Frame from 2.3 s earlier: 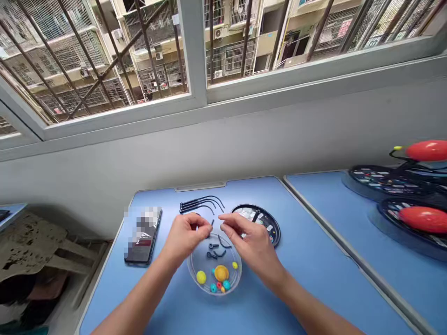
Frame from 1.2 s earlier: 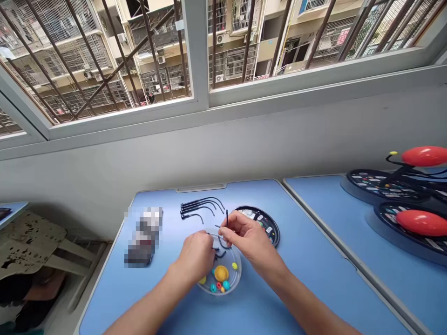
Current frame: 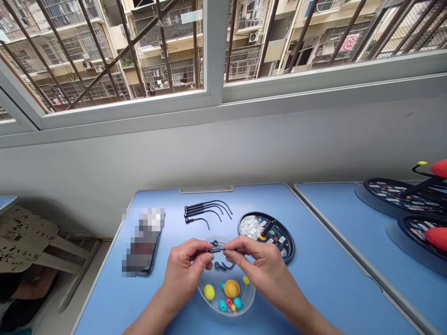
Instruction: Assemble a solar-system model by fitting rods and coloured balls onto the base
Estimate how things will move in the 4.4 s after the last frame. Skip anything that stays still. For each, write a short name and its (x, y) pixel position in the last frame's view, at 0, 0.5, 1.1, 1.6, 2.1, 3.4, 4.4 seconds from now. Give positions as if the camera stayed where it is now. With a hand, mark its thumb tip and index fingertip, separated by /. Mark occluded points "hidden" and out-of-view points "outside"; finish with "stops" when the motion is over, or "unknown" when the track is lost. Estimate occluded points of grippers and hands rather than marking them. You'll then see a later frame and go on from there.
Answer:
medium curved black rod: (233, 249) (232, 254) (240, 264) (232, 250) (208, 226) (202, 219) (205, 217)
black ring connector: (214, 250) (215, 251) (216, 256) (209, 249) (193, 226) stops
left hand: (211, 252)/(215, 252) (211, 256)/(216, 254) (213, 260)/(218, 258) (207, 253)/(209, 249) (191, 231)/(193, 230) (189, 225)/(190, 218) (225, 259)/(231, 266)
right hand: (227, 250)/(222, 255) (230, 252)/(224, 260) (231, 256)/(223, 266) (228, 239)/(225, 250) (236, 229)/(230, 235) (240, 230)/(236, 242) (249, 224)/(242, 232)

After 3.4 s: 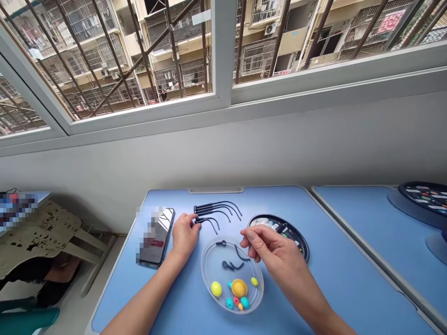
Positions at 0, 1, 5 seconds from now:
left hand: (197, 224)/(199, 217) (233, 259)/(239, 267) unknown
right hand: (246, 230)/(243, 242) (256, 225)/(250, 233) unknown

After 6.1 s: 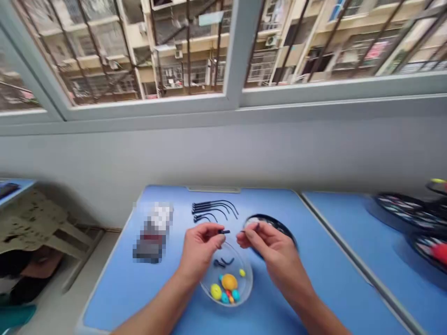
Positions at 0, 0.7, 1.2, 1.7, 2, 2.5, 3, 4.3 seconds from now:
short curved black rod: (248, 229) (248, 238) (243, 241) (241, 238) (213, 220) (210, 225) (214, 221) (214, 221)
shortest curved black rod: (229, 262) (229, 262) (229, 262) (229, 262) (229, 262) (229, 262) (229, 262) (236, 238)
black ring connector: (224, 232) (232, 238) (233, 241) (234, 239) (200, 220) stops
black ring connector: (219, 264) (219, 264) (219, 264) (219, 264) (219, 264) (219, 264) (219, 264) (226, 241)
left hand: (231, 239)/(230, 233) (231, 243)/(231, 237) (232, 245)/(233, 241) (232, 243)/(233, 238) (200, 222)/(204, 220) (196, 226)/(202, 222) (225, 252)/(227, 255) (225, 246)/(225, 241)
right hand: (247, 231)/(250, 238) (245, 238)/(245, 246) (244, 241)/(245, 249) (242, 238)/(240, 235) (247, 233)/(242, 228) (244, 235)/(240, 235) (237, 250)/(235, 260) (239, 241)/(237, 242)

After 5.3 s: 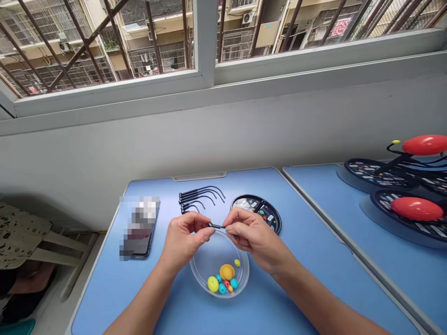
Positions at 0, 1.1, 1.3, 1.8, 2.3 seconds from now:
shortest curved black rod: (225, 227) (227, 228) (214, 215) (193, 219) (195, 218)
black ring connector: (214, 226) (218, 230) (204, 217) (185, 218) (185, 215)
left hand: (214, 230)/(211, 225) (222, 236)/(218, 235) (206, 221)/(203, 222) (184, 218)/(188, 218) (189, 216)/(189, 216)
right hand: (230, 232)/(231, 230) (226, 227)/(235, 226) (228, 215)/(227, 213) (230, 214)/(232, 215) (232, 213)/(233, 215)

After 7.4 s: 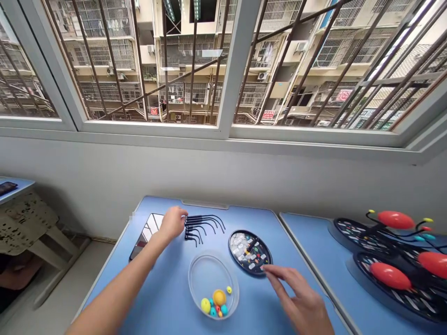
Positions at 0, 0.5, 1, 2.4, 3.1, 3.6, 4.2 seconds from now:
long curved black rod with ring end: (206, 216) (206, 216) (249, 212) (284, 231) (287, 236) (282, 231) (296, 237)
left hand: (183, 218)/(188, 217) (187, 217)/(189, 217) (223, 216)/(221, 216) (252, 238)/(254, 238) (251, 238)/(255, 240) (252, 236)/(254, 241) (248, 245)/(248, 248)
right hand: (269, 274)/(263, 270) (254, 269)/(245, 270) (272, 252)/(269, 235) (275, 226)/(274, 235) (259, 236)/(257, 237) (258, 235)/(257, 236) (262, 232)/(257, 235)

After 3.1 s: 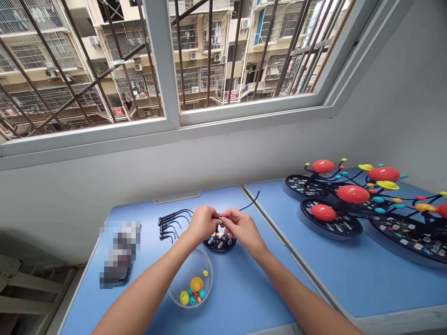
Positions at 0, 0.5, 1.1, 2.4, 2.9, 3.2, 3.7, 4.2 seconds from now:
long curved black rod with ring end: (242, 209) (238, 207) (247, 209) (254, 227) (255, 230) (254, 232) (251, 225) (259, 210)
left hand: (216, 220)/(220, 221) (217, 219)/(219, 223) (216, 227)/(217, 230) (215, 226)/(218, 218) (216, 222)/(221, 223) (215, 222)/(221, 223) (219, 229)/(220, 230) (221, 230)/(222, 229)
right hand: (220, 217)/(220, 219) (221, 216)/(220, 217) (223, 213)/(219, 217) (224, 224)/(220, 228) (224, 223)/(222, 230) (223, 224)/(222, 230) (223, 222)/(220, 227) (228, 209)/(224, 213)

